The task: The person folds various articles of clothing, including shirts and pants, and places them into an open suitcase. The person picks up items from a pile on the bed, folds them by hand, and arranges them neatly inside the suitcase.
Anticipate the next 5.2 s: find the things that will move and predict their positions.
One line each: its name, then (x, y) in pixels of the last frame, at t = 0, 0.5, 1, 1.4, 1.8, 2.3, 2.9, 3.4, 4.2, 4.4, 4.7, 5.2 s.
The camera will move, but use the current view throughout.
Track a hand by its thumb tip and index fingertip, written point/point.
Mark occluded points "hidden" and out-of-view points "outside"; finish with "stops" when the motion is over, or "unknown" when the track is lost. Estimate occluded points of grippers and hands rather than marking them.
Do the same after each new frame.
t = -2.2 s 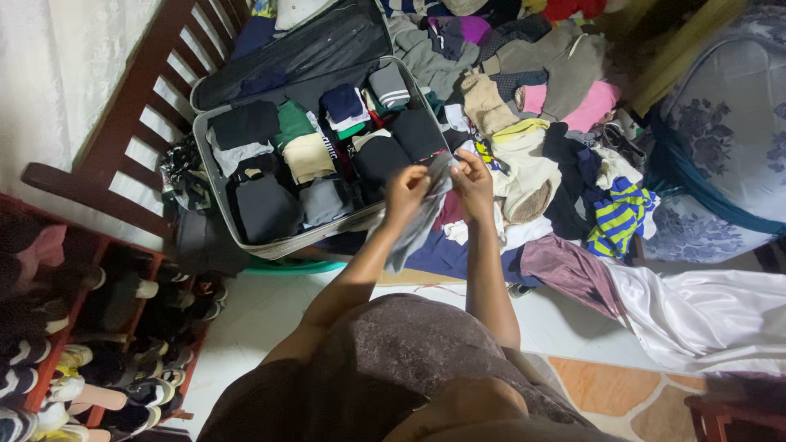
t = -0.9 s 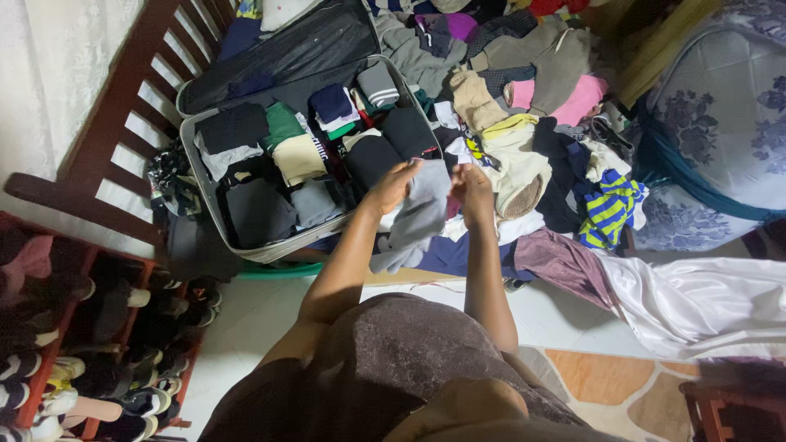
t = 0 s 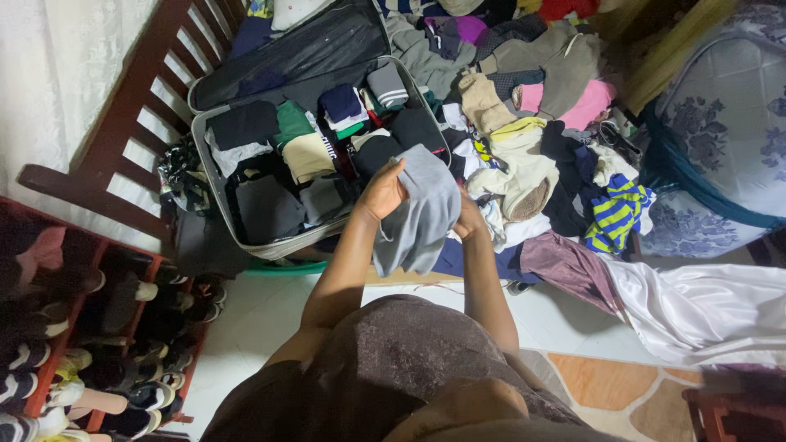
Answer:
light gray garment: (420, 206) (432, 207) (445, 213) (440, 224) (419, 224) (443, 214) (434, 214) (407, 221) (423, 186) (426, 182) (420, 194) (439, 210)
left hand: (402, 161)/(412, 161) (419, 188)/(413, 177) (401, 214)/(389, 208) (428, 191)/(434, 188) (428, 175)/(434, 181) (423, 207)/(417, 175) (375, 190)/(365, 197) (402, 187)/(404, 186) (371, 157)/(413, 135) (368, 153)/(413, 135) (375, 157)/(403, 140) (416, 169)/(418, 161)
right hand: (445, 185)/(433, 180) (504, 174)/(504, 163) (539, 169)/(544, 156) (472, 173)/(472, 157) (445, 187)/(454, 175) (496, 172)/(483, 166) (518, 184)/(532, 171) (475, 183)/(478, 175) (421, 205)/(416, 192) (415, 206)/(410, 193) (451, 181)/(438, 176) (495, 178)/(485, 171)

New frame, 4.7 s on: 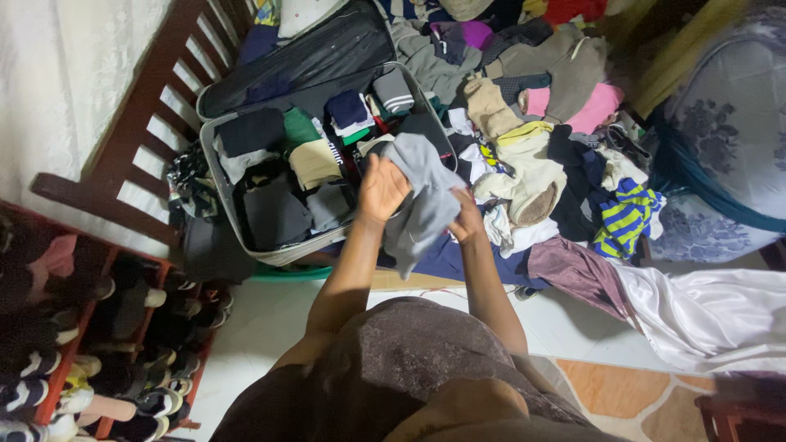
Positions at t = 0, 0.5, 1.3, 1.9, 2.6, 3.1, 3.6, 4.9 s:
light gray garment: (424, 200) (443, 216) (422, 233) (442, 236) (447, 218) (459, 225) (470, 236) (430, 248)
left hand: (379, 164)/(406, 146) (419, 175)/(421, 167) (433, 183)/(439, 182) (424, 199)/(423, 195) (401, 167)/(396, 169) (417, 207)/(413, 199) (428, 200)/(425, 209) (439, 184)/(444, 180)
right hand: (455, 186)/(442, 182) (498, 184)/(488, 176) (434, 191)/(441, 167) (460, 178)/(454, 177) (496, 191)/(507, 186) (546, 179)/(537, 192) (575, 188)/(557, 184) (453, 183)/(449, 180)

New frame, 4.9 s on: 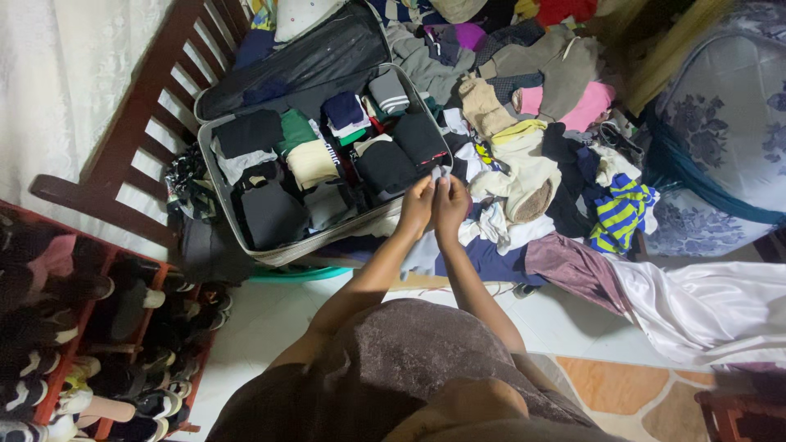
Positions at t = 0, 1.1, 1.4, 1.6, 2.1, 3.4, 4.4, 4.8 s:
light gray garment: (425, 246) (447, 233) (450, 239) (447, 228) (434, 220) (431, 214) (447, 196) (431, 196)
left hand: (432, 182)/(437, 177) (439, 198)/(437, 188) (460, 229)/(458, 197) (451, 206)/(450, 190) (434, 196)/(437, 189) (430, 188)/(416, 167) (444, 208)/(425, 187) (418, 195)/(420, 183)
right hand: (445, 180)/(441, 177) (482, 192)/(474, 187) (478, 188)/(470, 180) (482, 184)/(472, 177) (469, 190)/(474, 187) (453, 189)/(449, 188) (464, 195)/(458, 187) (439, 207)/(443, 194)

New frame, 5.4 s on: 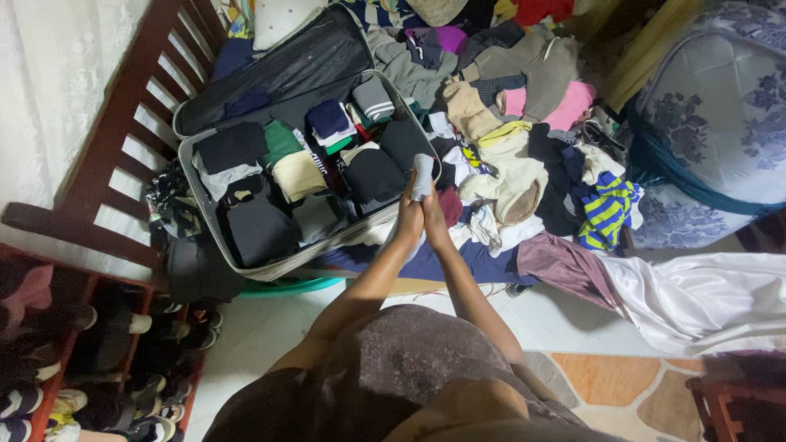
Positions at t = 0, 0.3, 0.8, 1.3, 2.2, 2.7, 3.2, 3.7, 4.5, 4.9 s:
light gray garment: (422, 178) (446, 187) (449, 187) (440, 191) (416, 186) (432, 184) (433, 182) (451, 184) (443, 190) (429, 188)
left hand: (424, 185)/(419, 167) (446, 209)/(442, 168) (446, 217)/(419, 184) (429, 207)/(429, 195) (412, 192)/(407, 173) (424, 207)/(425, 172) (412, 191)/(424, 170) (437, 228)/(437, 184) (445, 214)/(438, 202) (421, 204)/(426, 201)
right hand: (428, 197)/(427, 178) (440, 192)/(435, 180) (480, 185)/(462, 170) (475, 195)/(455, 178) (439, 191)/(449, 171) (441, 189)/(441, 171) (416, 201)/(436, 176) (465, 188)/(452, 181) (474, 191)/(458, 177) (450, 191)/(441, 183)

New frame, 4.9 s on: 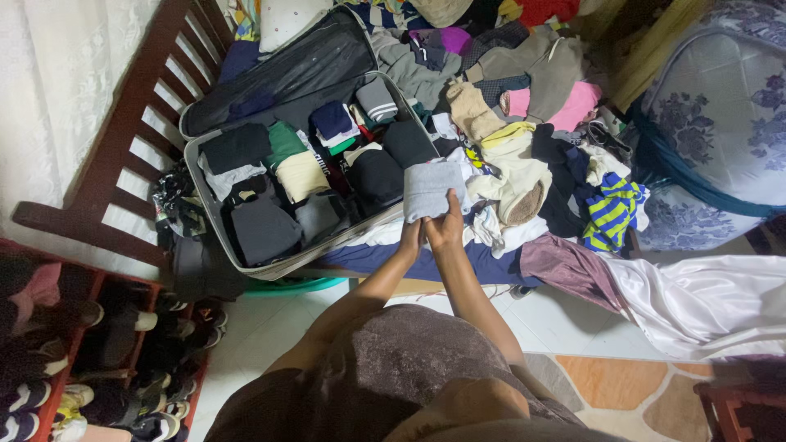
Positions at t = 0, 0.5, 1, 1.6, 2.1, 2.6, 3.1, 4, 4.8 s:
light gray garment: (432, 189) (421, 192) (414, 190) (417, 189) (424, 193) (423, 198) (426, 190) (431, 197) (433, 190)
left hand: (423, 205)/(428, 202) (405, 202)/(411, 194) (404, 204)/(413, 190) (414, 196)/(417, 187) (422, 208)/(425, 193) (407, 217)/(418, 191) (419, 207)/(417, 174) (416, 216)/(421, 178) (423, 199)/(402, 178)
right hand: (453, 192)/(444, 185) (429, 198)/(430, 189) (423, 199)/(445, 179) (405, 215)/(426, 182) (406, 217)/(424, 187) (420, 217)/(432, 184) (420, 208)/(427, 182) (436, 195)/(434, 181) (448, 194)/(440, 187)

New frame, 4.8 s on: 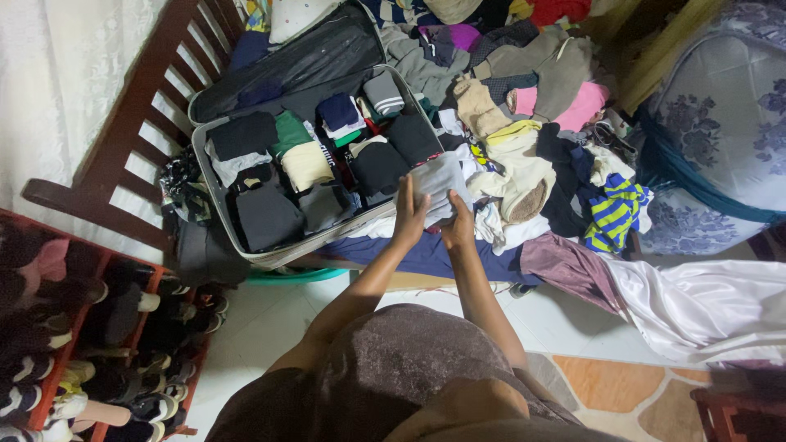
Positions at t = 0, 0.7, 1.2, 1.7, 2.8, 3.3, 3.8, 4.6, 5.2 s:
light gray garment: (438, 188) (443, 200) (452, 202) (452, 196) (375, 176) (323, 162) (308, 172) (304, 172) (316, 179)
left hand: (429, 197)/(408, 175) (426, 202)/(433, 195) (440, 203)/(441, 198) (438, 202)/(441, 205) (376, 179)/(374, 176) (323, 163)/(313, 166) (312, 169)/(300, 170) (326, 185)/(311, 164) (342, 190)/(327, 170)
right hand: (454, 193)/(445, 185) (468, 201)/(457, 195) (467, 212)/(468, 200) (464, 207)/(467, 197) (423, 197)/(424, 189) (413, 206)/(413, 201) (411, 231)/(404, 231) (407, 244)/(403, 241) (404, 240)/(404, 239)

